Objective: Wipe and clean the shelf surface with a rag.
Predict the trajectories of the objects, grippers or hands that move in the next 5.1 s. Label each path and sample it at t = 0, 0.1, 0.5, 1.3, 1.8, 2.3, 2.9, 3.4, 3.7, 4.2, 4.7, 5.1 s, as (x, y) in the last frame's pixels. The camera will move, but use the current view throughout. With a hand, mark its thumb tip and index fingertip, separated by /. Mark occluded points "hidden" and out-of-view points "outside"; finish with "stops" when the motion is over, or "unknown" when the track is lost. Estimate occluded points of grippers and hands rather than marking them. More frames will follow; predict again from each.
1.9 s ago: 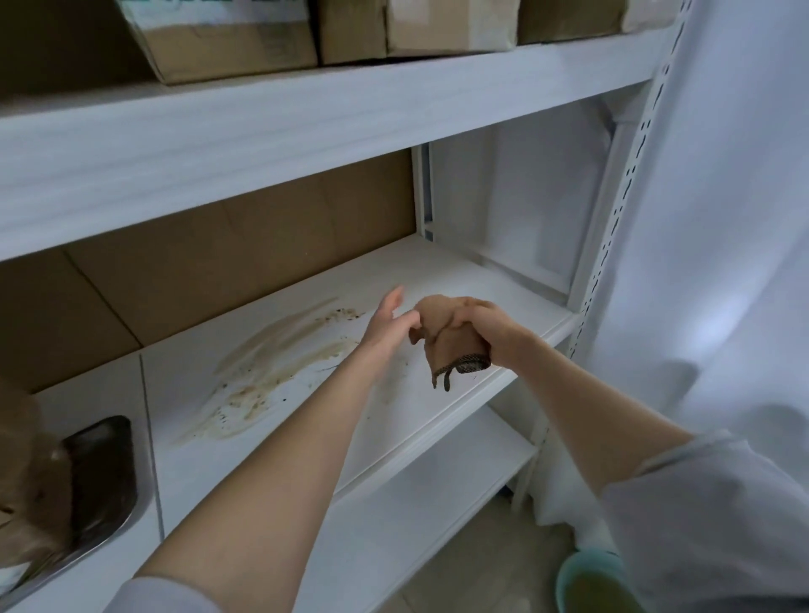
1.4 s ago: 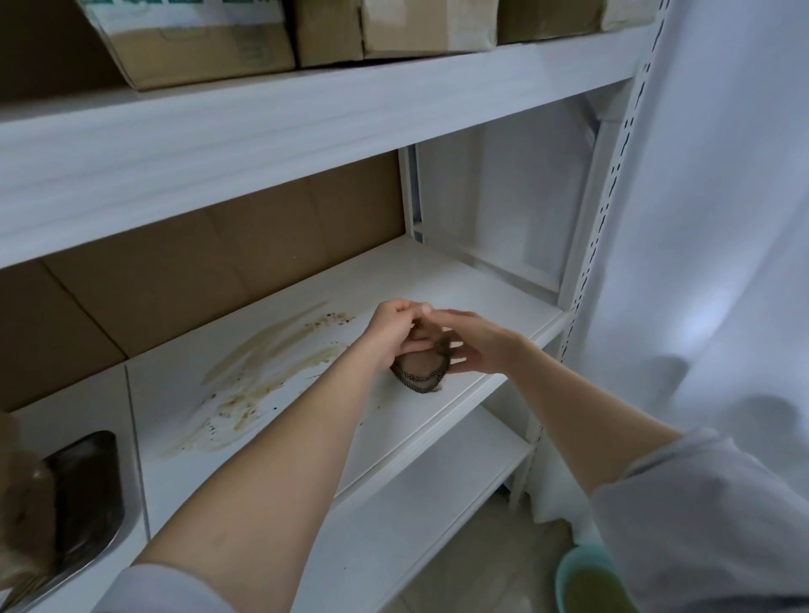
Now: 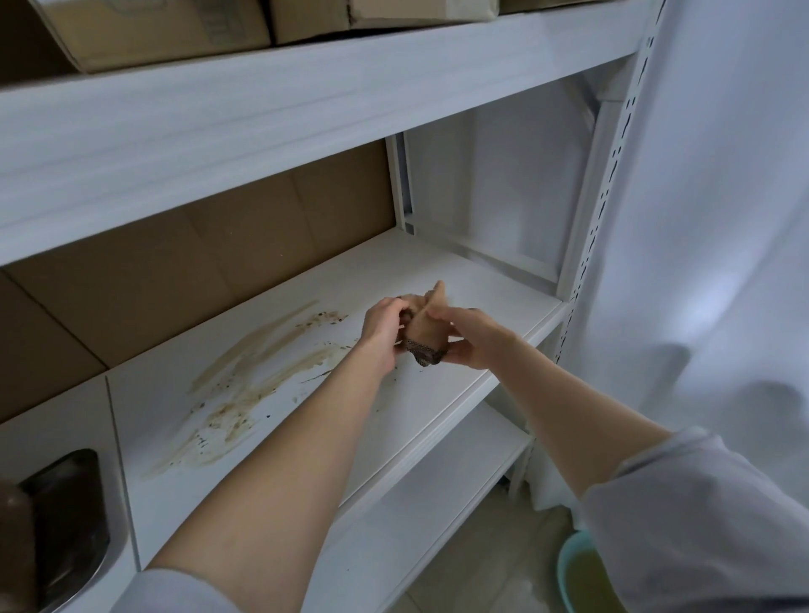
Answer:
brown cleaning rag: (427, 329) (432, 326) (445, 340) (434, 331) (364, 388) (377, 351) (395, 316) (403, 307) (381, 297) (363, 309) (303, 339) (408, 321)
left hand: (408, 308)/(416, 305) (399, 310)/(413, 309) (365, 329)/(367, 327) (316, 364)/(305, 345) (331, 369)/(321, 350) (300, 384)/(294, 360) (274, 367)/(265, 345) (276, 352)/(269, 343) (278, 351)/(276, 341) (280, 350)/(273, 343) (271, 360)/(257, 355) (284, 371)/(264, 350)
right hand: (424, 311)/(424, 318) (435, 309)/(430, 314) (439, 336)/(448, 327) (432, 343)/(429, 334) (377, 392)/(356, 371) (389, 375)/(381, 330) (398, 331)/(402, 313) (405, 325)/(403, 303) (377, 315)/(372, 298) (371, 321)/(362, 303) (314, 347)/(298, 336) (399, 322)/(401, 320)

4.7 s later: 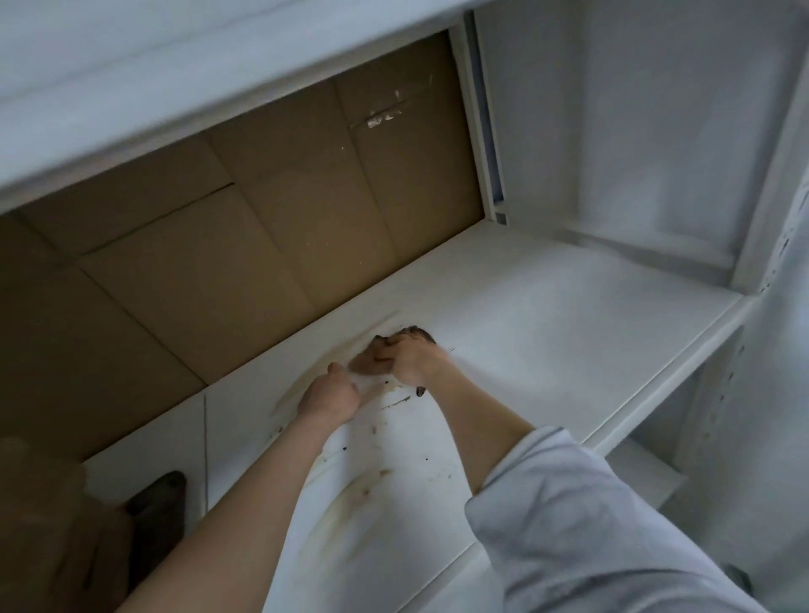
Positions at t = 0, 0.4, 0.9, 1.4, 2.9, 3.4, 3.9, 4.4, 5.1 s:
brown cleaning rag: (382, 355) (507, 332) (439, 417) (531, 352) (404, 300) (366, 343) (344, 354) (469, 299) (561, 315)
left hand: (347, 380)/(333, 373) (360, 395)/(339, 369) (386, 416)/(378, 386) (344, 439)/(339, 408) (260, 396)/(252, 396) (264, 399)/(255, 403) (271, 403)/(257, 398) (304, 397)/(291, 385) (378, 392)/(375, 369)
right hand: (394, 364)/(377, 352) (494, 334)/(496, 330) (469, 417)/(436, 408) (519, 386)/(523, 349) (391, 303)/(407, 293) (360, 334)/(371, 339) (350, 350)/(356, 350) (453, 317)/(465, 298) (552, 326)/(559, 307)

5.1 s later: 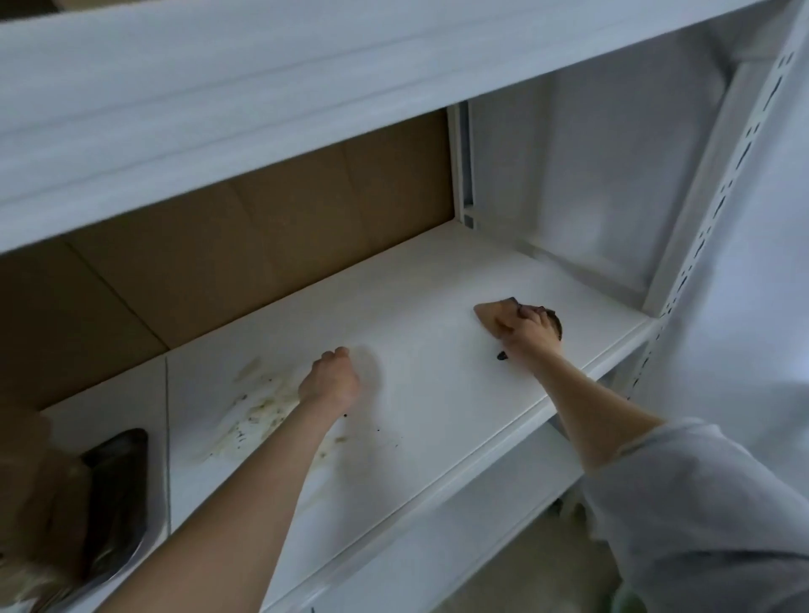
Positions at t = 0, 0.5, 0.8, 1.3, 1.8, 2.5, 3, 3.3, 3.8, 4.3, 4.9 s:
brown cleaning rag: (508, 317) (417, 401) (534, 343) (424, 414) (373, 421) (361, 426) (412, 414) (325, 486) (404, 440) (408, 375) (285, 422)
left hand: (341, 369)/(340, 349) (382, 368)/(378, 345) (360, 391)/(356, 366) (321, 436)/(311, 402) (219, 506)/(220, 470) (227, 475)/(233, 440) (240, 457)/(234, 487) (236, 476)/(255, 475) (302, 457)/(318, 441) (216, 458)/(221, 435) (216, 448)/(206, 429)
right hand: (499, 326)/(507, 310) (436, 400)/(418, 395) (530, 354)/(531, 341) (442, 422)/(421, 408) (366, 447)/(367, 418) (350, 443)/(363, 442) (414, 419)/(396, 414) (345, 488)/(323, 491) (385, 440)/(387, 412) (419, 397)/(412, 366) (285, 424)/(279, 423)

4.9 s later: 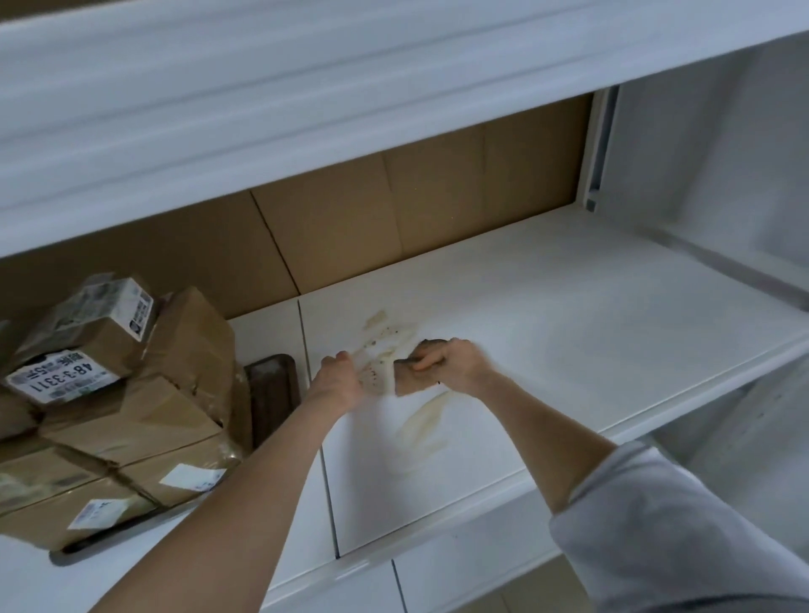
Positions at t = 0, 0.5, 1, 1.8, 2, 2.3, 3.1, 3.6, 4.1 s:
brown cleaning rag: (417, 369) (451, 310) (467, 341) (481, 452) (534, 504) (569, 452) (453, 367) (453, 357) (369, 358)
left hand: (357, 381)/(345, 364) (352, 378)/(339, 363) (365, 377)/(359, 357) (429, 409)/(442, 387) (459, 417)/(473, 395) (475, 405)/(486, 383) (354, 409)/(363, 393) (328, 409)/(321, 395) (306, 398)/(304, 396)
right hand: (418, 371)/(410, 369) (453, 320)/(443, 307) (487, 330)/(468, 327) (507, 445)/(477, 442) (561, 476)/(522, 487) (598, 435)/(558, 428) (458, 385)/(442, 380) (455, 362)/(440, 354) (366, 373)/(366, 369)

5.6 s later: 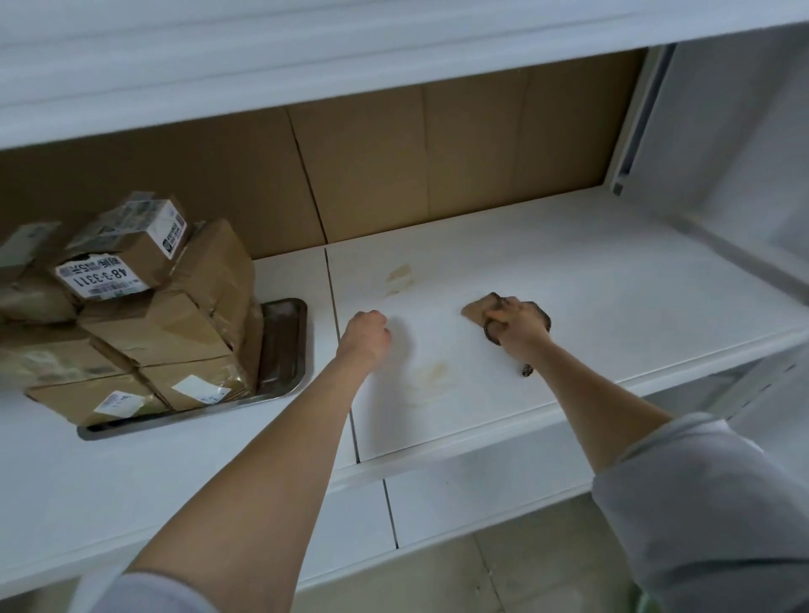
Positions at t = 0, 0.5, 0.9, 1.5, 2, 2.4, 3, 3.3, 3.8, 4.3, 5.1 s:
brown cleaning rag: (494, 312) (419, 399) (501, 351) (568, 360) (506, 404) (561, 350) (384, 382) (446, 324) (350, 311) (348, 336) (532, 372)
left hand: (371, 328)/(378, 324) (399, 339)/(404, 328) (382, 362)/(384, 349) (429, 352)/(429, 334) (464, 340)/(464, 326) (445, 331)/(445, 316) (375, 332)/(376, 322) (366, 327)/(366, 317) (320, 315)/(314, 308) (319, 310)/(321, 306) (461, 382)/(463, 377)
right hand: (499, 326)/(486, 321) (450, 412)/(420, 404) (489, 367)/(476, 358) (582, 379)/(562, 370) (516, 398)/(497, 387) (572, 350)/(551, 324) (373, 384)/(366, 376) (449, 345)/(435, 325) (347, 328)/(348, 316) (356, 340)/(337, 344) (554, 392)/(528, 379)

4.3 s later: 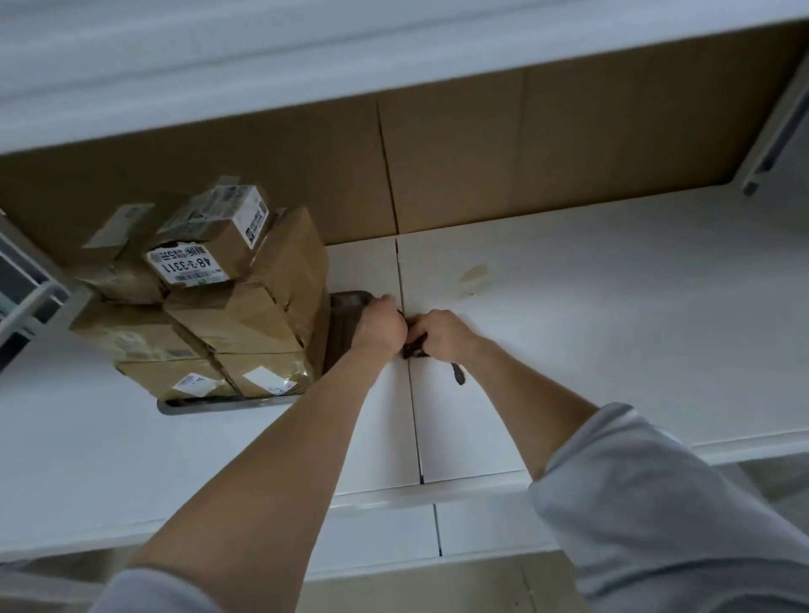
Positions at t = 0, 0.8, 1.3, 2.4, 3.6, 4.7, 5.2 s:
brown cleaning rag: (416, 339) (634, 410) (521, 391) (516, 467) (530, 336) (530, 297) (469, 257)
left hand: (390, 308)/(390, 304) (548, 413)/(547, 404) (460, 393)/(467, 374) (497, 418)/(508, 426) (532, 307)/(525, 300) (519, 303)/(522, 298) (476, 274)/(467, 262)
right hand: (425, 344)/(404, 345) (661, 439)/(626, 416) (513, 422)/(514, 398) (555, 474)/(515, 469) (542, 327)/(524, 308) (587, 293)/(584, 274) (603, 291)/(603, 272)

